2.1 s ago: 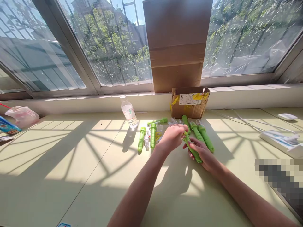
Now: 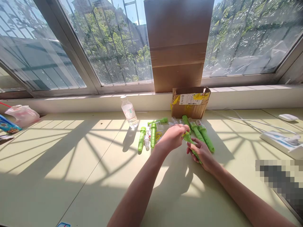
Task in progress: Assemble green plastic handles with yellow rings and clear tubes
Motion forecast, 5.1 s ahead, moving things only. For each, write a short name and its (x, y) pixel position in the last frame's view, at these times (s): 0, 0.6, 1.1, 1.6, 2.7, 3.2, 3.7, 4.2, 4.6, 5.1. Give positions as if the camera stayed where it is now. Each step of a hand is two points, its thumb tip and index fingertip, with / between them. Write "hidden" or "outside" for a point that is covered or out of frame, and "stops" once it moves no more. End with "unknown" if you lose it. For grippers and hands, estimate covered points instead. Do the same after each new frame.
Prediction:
yellow ring: (186, 135) (186, 135) (186, 134) (191, 132) (188, 137) (185, 139) (184, 139) (185, 139) (187, 138) (191, 137)
small clear tube with red tip: hidden hidden hidden hidden hidden (171, 126) (178, 125) (179, 129) (182, 128) (187, 125)
left hand: (181, 136)/(189, 134) (183, 135)/(186, 133) (186, 137)/(185, 131) (174, 143)/(171, 137) unknown
right hand: (188, 143)/(186, 143) (189, 142)/(185, 144) (191, 140)/(186, 144) (191, 141)/(191, 140) (186, 146)/(189, 147) (185, 148)/(186, 147) (184, 148)/(186, 147) (184, 147)/(185, 146) (185, 146)/(189, 149) (187, 146)/(192, 150)

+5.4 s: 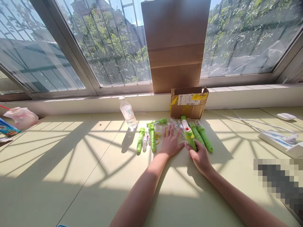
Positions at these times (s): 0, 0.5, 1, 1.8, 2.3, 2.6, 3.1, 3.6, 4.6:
green plastic handle: (193, 144) (193, 144) (190, 146) (187, 149) (187, 149) (187, 149) (186, 150) (186, 148) (188, 147)
yellow ring: (190, 137) (190, 137) (186, 139) (181, 143) (183, 142) (182, 144) (179, 145) (180, 142) (181, 141)
small clear tube with red tip: (186, 125) (186, 125) (179, 129) (174, 134) (175, 135) (175, 137) (172, 139) (173, 135) (173, 136)
wide clear tube cap: hidden hidden (162, 122) (170, 127) (170, 127) (173, 131) (169, 135) (170, 131) (170, 134)
left hand: (184, 143)/(180, 130) (185, 141)/(178, 137) (168, 113)/(166, 119) (175, 116)/(171, 123) (183, 130)/(172, 123) (186, 129)/(175, 129) (177, 130)/(170, 132) (178, 131)/(171, 126) (177, 128)/(171, 131)
right hand: (186, 146)/(191, 151) (186, 145)/(191, 150) (184, 147)/(191, 152) (183, 149)/(186, 152) (183, 150)/(186, 152) (183, 150)/(184, 150) (182, 151)/(184, 149) (182, 150)/(183, 148) (185, 148)/(185, 143)

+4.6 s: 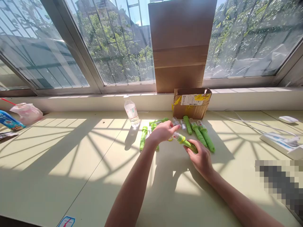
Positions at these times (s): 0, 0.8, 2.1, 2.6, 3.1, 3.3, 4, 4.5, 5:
green plastic handle: (190, 146) (190, 144) (188, 147) (187, 155) (185, 151) (185, 148) (185, 153) (184, 157) (191, 147)
yellow ring: (183, 140) (185, 138) (183, 141) (182, 146) (182, 144) (182, 142) (181, 145) (180, 147) (188, 143)
small clear tube with red tip: (175, 135) (180, 129) (180, 132) (178, 135) (177, 133) (177, 133) (174, 135) stops
wide clear tube cap: (173, 132) (178, 126) (179, 130) (178, 133) (177, 131) (177, 131) (174, 133) (174, 132) (185, 133)
left hand: (180, 127)/(174, 130) (183, 127)/(178, 121) (179, 114)/(178, 125) (182, 117)/(177, 130) (179, 116)/(177, 125) (179, 115)/(177, 124) (175, 115)/(171, 128) (176, 116)/(175, 125) (181, 114)/(181, 127)
right hand: (187, 147)/(187, 142) (187, 146)/(187, 145) (184, 149)/(183, 147) (178, 152)/(185, 159) (177, 150)/(184, 155) (182, 148)/(186, 154) (177, 151)/(186, 156) (175, 153)/(182, 158) (187, 148)/(189, 152)

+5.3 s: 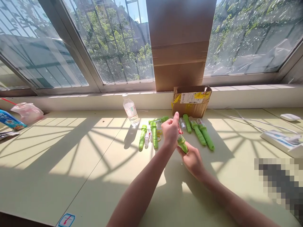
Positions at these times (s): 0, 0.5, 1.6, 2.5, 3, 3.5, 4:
green plastic handle: (185, 148) (184, 159) (186, 148) (202, 137) (221, 133) (213, 137) (212, 135)
yellow ring: (182, 142) (179, 147) (182, 142) (200, 129) (220, 124) hidden hidden
small clear tube with red tip: (174, 133) (175, 134) (177, 133) (197, 118) (218, 116) hidden hidden
wide clear tube cap: (178, 132) (174, 132) (177, 131) (197, 116) (218, 115) (206, 123) (206, 123)
left hand: (179, 112)/(176, 128) (173, 113)/(175, 128) (173, 110)/(173, 127) (185, 122)/(179, 119) (181, 144)/(176, 139) (180, 137)/(178, 136) (180, 137)/(178, 136)
right hand: (178, 148)/(181, 152) (175, 152)/(183, 160) (178, 148)/(185, 153) (196, 137)/(197, 134) (218, 135)/(222, 129) (212, 137)/(214, 131) (213, 134)/(212, 130)

